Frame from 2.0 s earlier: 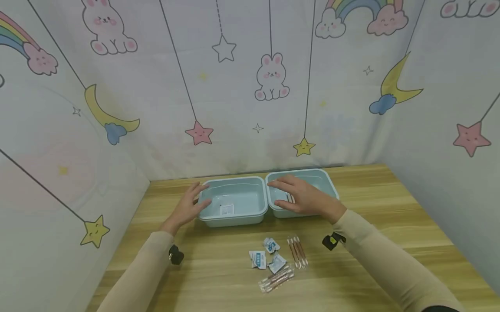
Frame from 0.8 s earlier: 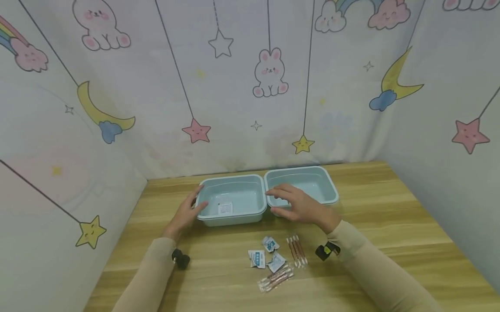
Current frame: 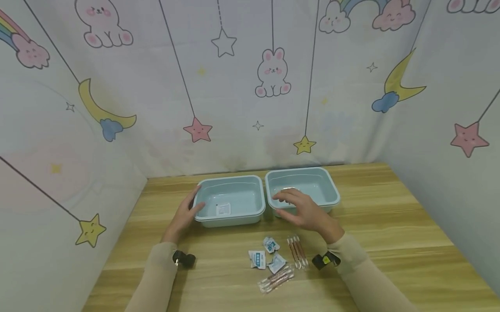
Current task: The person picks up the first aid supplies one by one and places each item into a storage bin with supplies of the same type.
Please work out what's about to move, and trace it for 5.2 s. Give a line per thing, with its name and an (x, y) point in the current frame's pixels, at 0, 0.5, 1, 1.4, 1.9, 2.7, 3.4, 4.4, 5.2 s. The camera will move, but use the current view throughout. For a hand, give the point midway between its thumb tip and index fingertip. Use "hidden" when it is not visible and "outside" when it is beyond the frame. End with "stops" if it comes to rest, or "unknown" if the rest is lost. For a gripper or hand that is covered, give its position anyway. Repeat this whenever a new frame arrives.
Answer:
right hand: (270, 204) (272, 206) (273, 206) (274, 208) (274, 210) (270, 217) (263, 224) (261, 234) (260, 236)

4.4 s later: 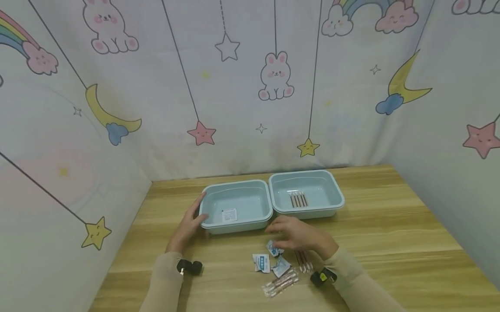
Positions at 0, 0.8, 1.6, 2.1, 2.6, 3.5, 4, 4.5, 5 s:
small blue and white sachet: (275, 248) (275, 248) (273, 248) (273, 249) (273, 250) (272, 248) (273, 249) (272, 246) (268, 240)
right hand: (264, 237) (264, 239) (265, 244) (266, 247) (267, 248) (267, 245) (268, 246) (269, 243) (266, 237)

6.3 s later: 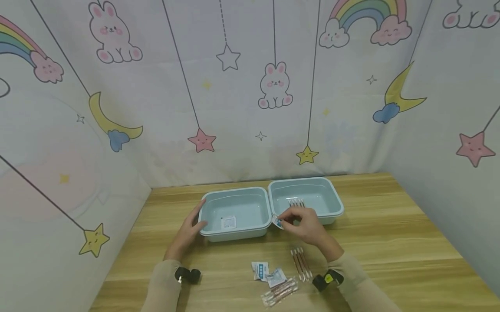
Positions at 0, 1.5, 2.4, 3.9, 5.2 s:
small blue and white sachet: (278, 222) (288, 203) (272, 197) (261, 194) (254, 193)
right hand: (276, 221) (284, 202) (270, 196) (260, 193) (252, 194)

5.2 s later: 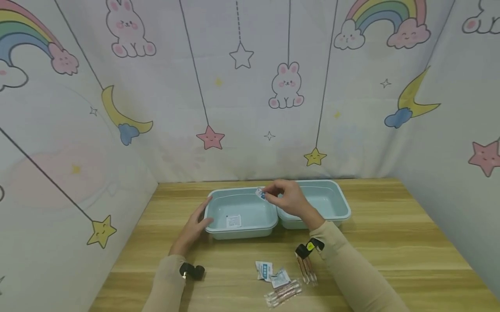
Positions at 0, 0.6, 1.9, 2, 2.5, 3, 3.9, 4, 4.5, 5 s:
small blue and white sachet: (262, 193) (261, 196) (255, 199) (255, 199) (252, 200) (251, 201) (249, 201) stops
right hand: (260, 193) (259, 196) (254, 199) (253, 199) (251, 200) (249, 201) (248, 201) stops

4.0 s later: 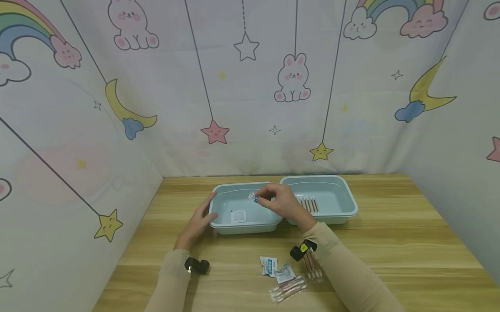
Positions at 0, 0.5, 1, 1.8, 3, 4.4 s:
small blue and white sachet: (254, 198) (253, 199) (251, 199) (251, 220) stops

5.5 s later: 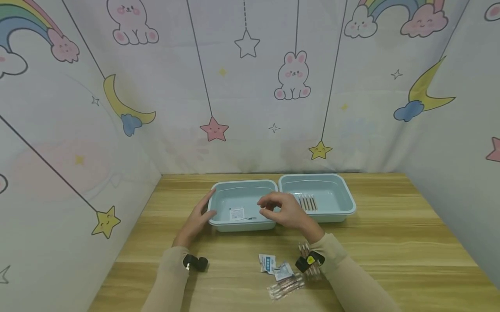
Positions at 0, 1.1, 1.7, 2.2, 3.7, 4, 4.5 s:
right hand: (256, 208) (258, 211) (258, 212) (259, 213) (260, 218) stops

